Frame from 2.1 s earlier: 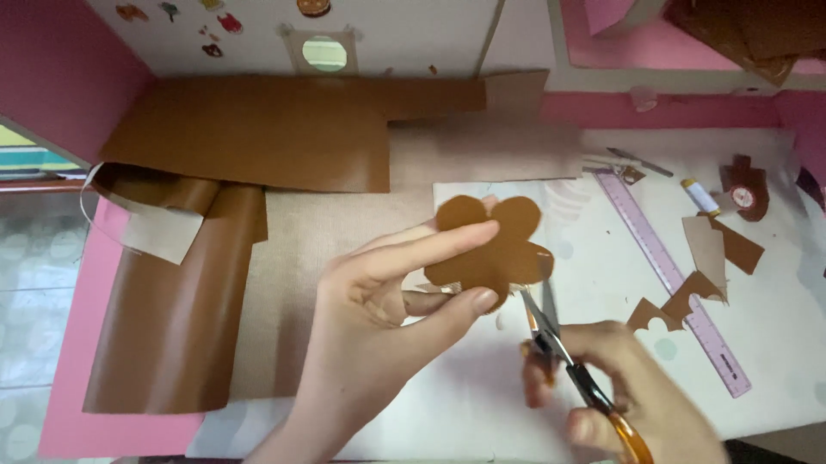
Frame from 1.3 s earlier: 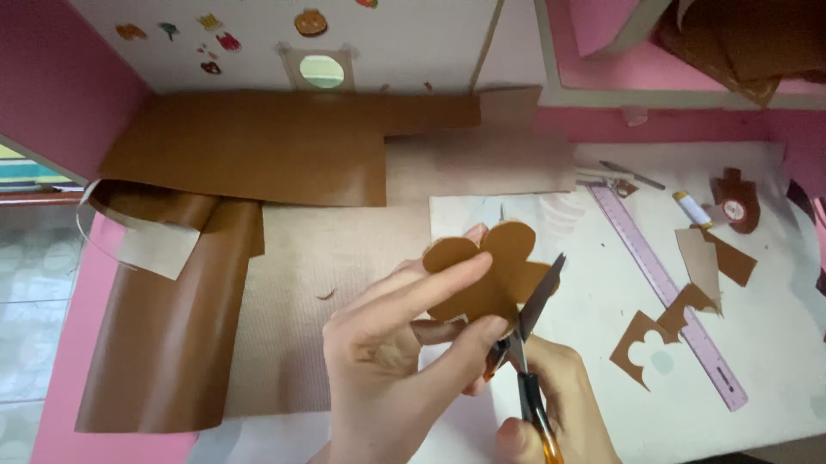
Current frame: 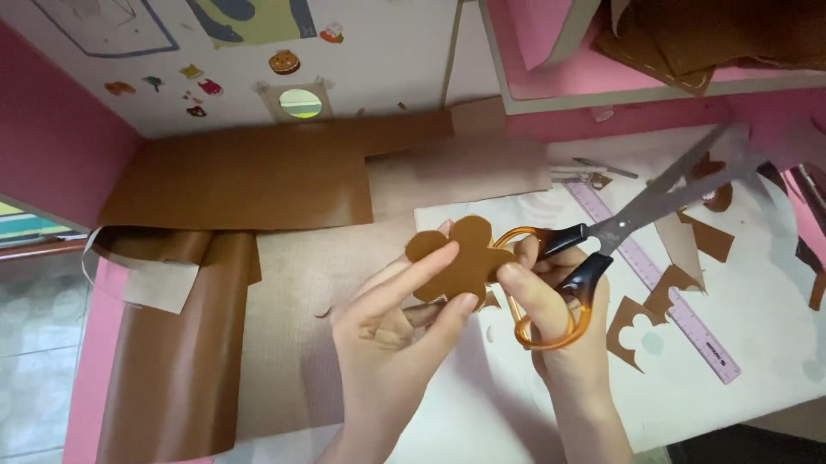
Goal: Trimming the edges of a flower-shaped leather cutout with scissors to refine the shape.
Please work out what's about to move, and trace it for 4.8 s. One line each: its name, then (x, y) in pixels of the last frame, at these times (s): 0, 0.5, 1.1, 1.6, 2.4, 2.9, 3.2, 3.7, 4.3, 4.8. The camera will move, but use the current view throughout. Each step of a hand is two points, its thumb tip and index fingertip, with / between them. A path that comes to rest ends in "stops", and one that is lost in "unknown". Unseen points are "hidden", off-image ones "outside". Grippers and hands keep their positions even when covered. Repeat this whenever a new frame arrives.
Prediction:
brown leather flower cutout: (462, 264) (449, 274) (445, 286) (433, 263) (452, 265) (451, 269) (461, 272) (464, 274) (456, 282) (460, 294)
orange and black handled scissors: (609, 232) (574, 209) (528, 216) (581, 216) (535, 197) (542, 197) (551, 201) (560, 206) (544, 215) (543, 220)
left hand: (471, 301)/(456, 250) (414, 271)/(386, 192) (440, 297)/(460, 262) (423, 277)/(427, 231) (426, 283)/(444, 216) (407, 271)/(417, 195) (422, 304)/(415, 215) (429, 310)/(400, 206) (445, 313)/(436, 257) (437, 316)/(459, 280)
right hand: (505, 269)/(518, 268) (483, 260)/(510, 263) (472, 277)/(495, 279) (494, 272)/(515, 259) (472, 266)/(498, 282) (478, 270)/(493, 273) (486, 271)/(500, 269) (489, 274)/(506, 274) (476, 281)/(499, 290) (479, 288)/(498, 284)

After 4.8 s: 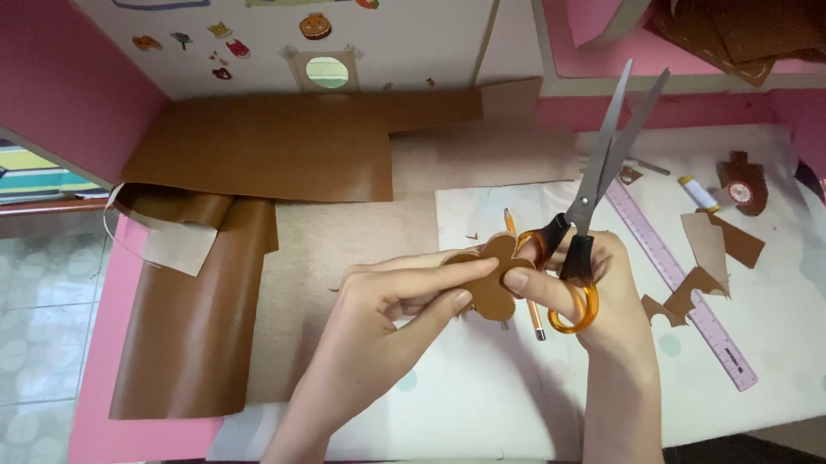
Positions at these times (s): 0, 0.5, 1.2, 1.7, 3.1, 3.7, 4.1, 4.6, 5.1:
brown leather flower cutout: (489, 278) (492, 277) (501, 292) (497, 283) (461, 267) (484, 284) (492, 282) (492, 281) (501, 300)
orange and black handled scissors: (582, 209) (606, 208) (640, 216) (599, 190) (494, 334) (522, 363) (619, 306) (601, 228) (604, 202)
left hand: (466, 298)/(492, 263) (469, 299)/(490, 262) (478, 309)/(507, 275) (478, 305)/(498, 262) (448, 267)/(445, 203) (461, 299)/(481, 263) (462, 292)/(489, 263) (463, 285)/(502, 263) (471, 309)/(504, 278)
right hand: (507, 274)/(526, 272) (523, 257)/(526, 250) (521, 253)/(533, 253) (506, 241)/(520, 240) (500, 279)/(525, 289) (547, 295)/(551, 292) (555, 265)/(555, 245) (504, 244)/(517, 257) (505, 252)/(523, 265)

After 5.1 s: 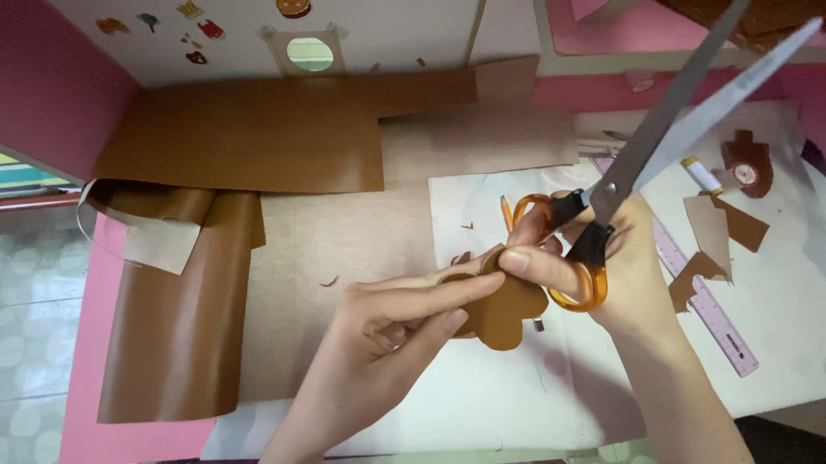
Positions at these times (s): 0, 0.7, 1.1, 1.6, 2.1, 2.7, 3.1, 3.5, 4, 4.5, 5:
brown leather flower cutout: (496, 303) (474, 269) (517, 270) (504, 289) (484, 277) (487, 266) (493, 273) (482, 280) (474, 271) (468, 268) (479, 274)
orange and black handled scissors: (608, 195) (591, 189) (584, 177) (496, 242) (593, 201) (615, 208) (637, 224) (613, 225) (569, 217) (602, 194) (602, 200)
left hand: (463, 314)/(498, 281) (434, 278)/(456, 211) (474, 316)/(461, 193) (493, 295)/(488, 275) (469, 263)/(463, 249) (446, 274)/(454, 252) (456, 288)/(472, 270) (459, 283)/(460, 236) (465, 292)/(483, 253) (467, 293)/(478, 248) (470, 302)/(482, 253)
right hand: (500, 250)/(520, 263) (513, 263)/(530, 269) (540, 263)/(520, 249) (502, 274)/(497, 289) (524, 252)/(531, 273) (521, 243)/(535, 247) (530, 248)/(543, 244) (515, 255)/(530, 253) (495, 246)/(521, 267) (522, 239)/(519, 245) (509, 236)/(529, 254)

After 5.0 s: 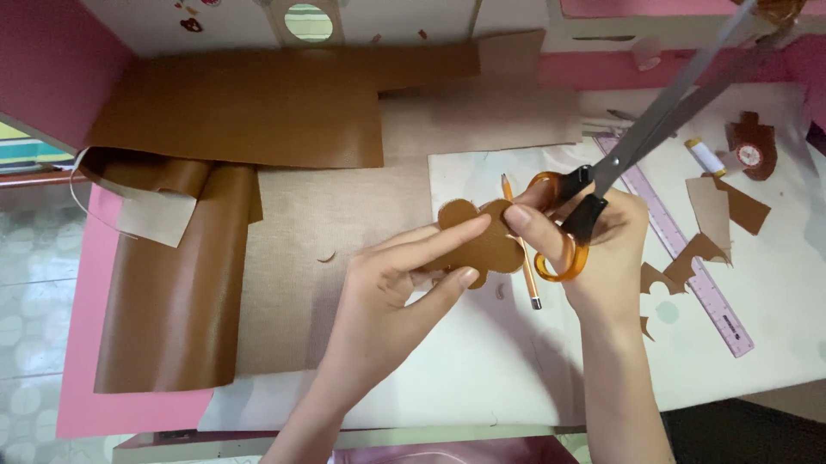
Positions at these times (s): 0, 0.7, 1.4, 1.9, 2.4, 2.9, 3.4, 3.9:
brown leather flower cutout: (480, 245) (447, 204) (453, 212) (443, 212) (432, 215) (439, 232) (473, 265) (470, 268)
orange and black handled scissors: (608, 170) (483, 292) (484, 290) (486, 282) (488, 294) (539, 329) (532, 335) (536, 336)
left hand: (471, 272)/(484, 221) (453, 243)/(439, 178) (470, 258)/(448, 194) (456, 251)/(434, 192) (445, 252)/(422, 193) (437, 282)/(462, 202) (465, 310)/(510, 249) (462, 321)/(510, 243)
right hand: (511, 207)/(532, 227) (482, 369)/(464, 356) (458, 370)/(442, 349) (451, 357)/(474, 353) (459, 362)/(504, 355) (599, 406)/(568, 399) (621, 443)/(616, 413) (621, 437)/(634, 415)

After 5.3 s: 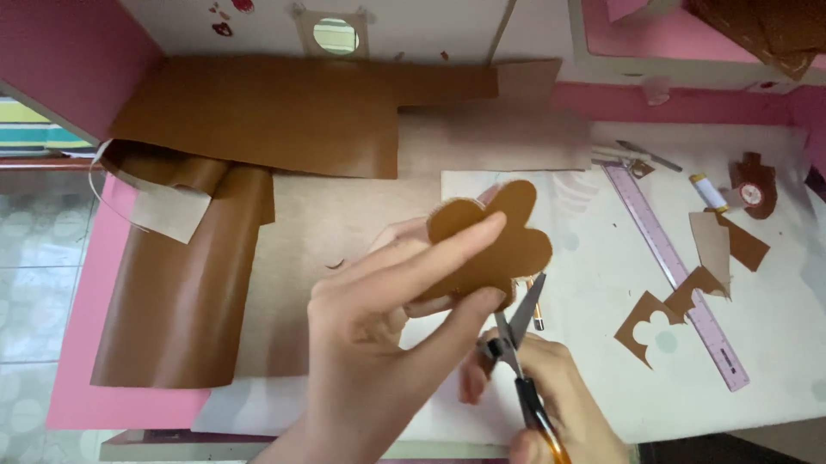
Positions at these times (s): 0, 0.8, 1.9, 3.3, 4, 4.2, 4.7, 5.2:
brown leather flower cutout: (492, 250) (491, 262) (510, 277) (439, 226) (462, 239) (466, 242) (478, 245) (483, 252)
orange and black handled scissors: (508, 345) (514, 340) (729, 296) (597, 253) (501, 284) (506, 286) (514, 283) (521, 293)
left hand: (498, 287)/(497, 227) (503, 306)/(493, 248) (510, 318)/(507, 263) (456, 271)/(430, 200) (475, 279)/(457, 225) (479, 280)/(462, 227) (490, 285)/(472, 234) (495, 291)/(476, 242)
right hand: (533, 446)/(476, 398) (528, 435)/(480, 329) (555, 331)/(573, 322) (571, 324)/(513, 311) (479, 355)/(443, 337) (477, 357)/(451, 341) (477, 357)/(443, 335) (485, 368)/(444, 332)

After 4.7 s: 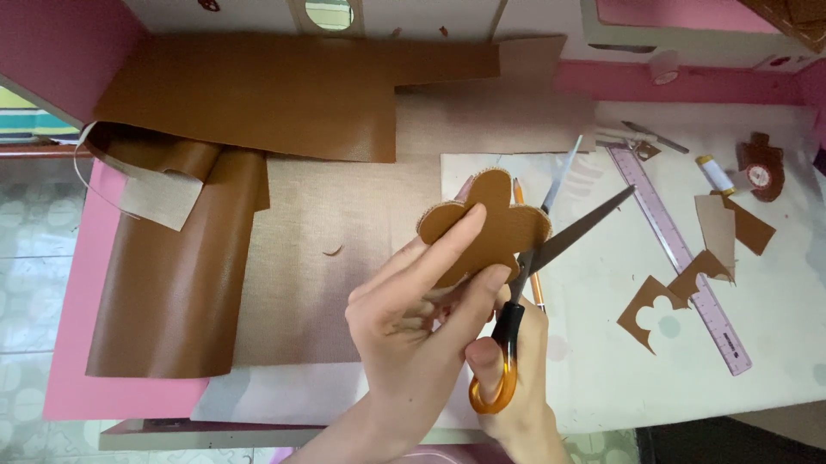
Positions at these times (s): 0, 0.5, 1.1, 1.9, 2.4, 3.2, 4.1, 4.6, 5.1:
brown leather flower cutout: (485, 231) (491, 237) (475, 238) (481, 257) (479, 253) (494, 264) (499, 270) (502, 280) (507, 264)
orange and black handled scissors: (523, 271) (530, 281) (532, 286) (581, 309) (582, 306) (570, 313) (563, 293) (706, 240) (667, 200)
left hand: (497, 273)/(478, 218) (503, 279)/(484, 228) (489, 277)/(463, 224) (485, 297)/(481, 243) (475, 296)/(489, 240) (486, 308)/(504, 245) (487, 309)/(509, 257) (495, 324)/(505, 262) (492, 300)/(500, 235)
right hand: (486, 348)/(447, 324) (495, 360)/(449, 321) (502, 362)/(500, 351) (572, 392)/(636, 376) (581, 379)/(648, 363) (611, 405)/(581, 389) (562, 389)/(594, 374) (611, 314)/(576, 302) (551, 242)/(560, 239)

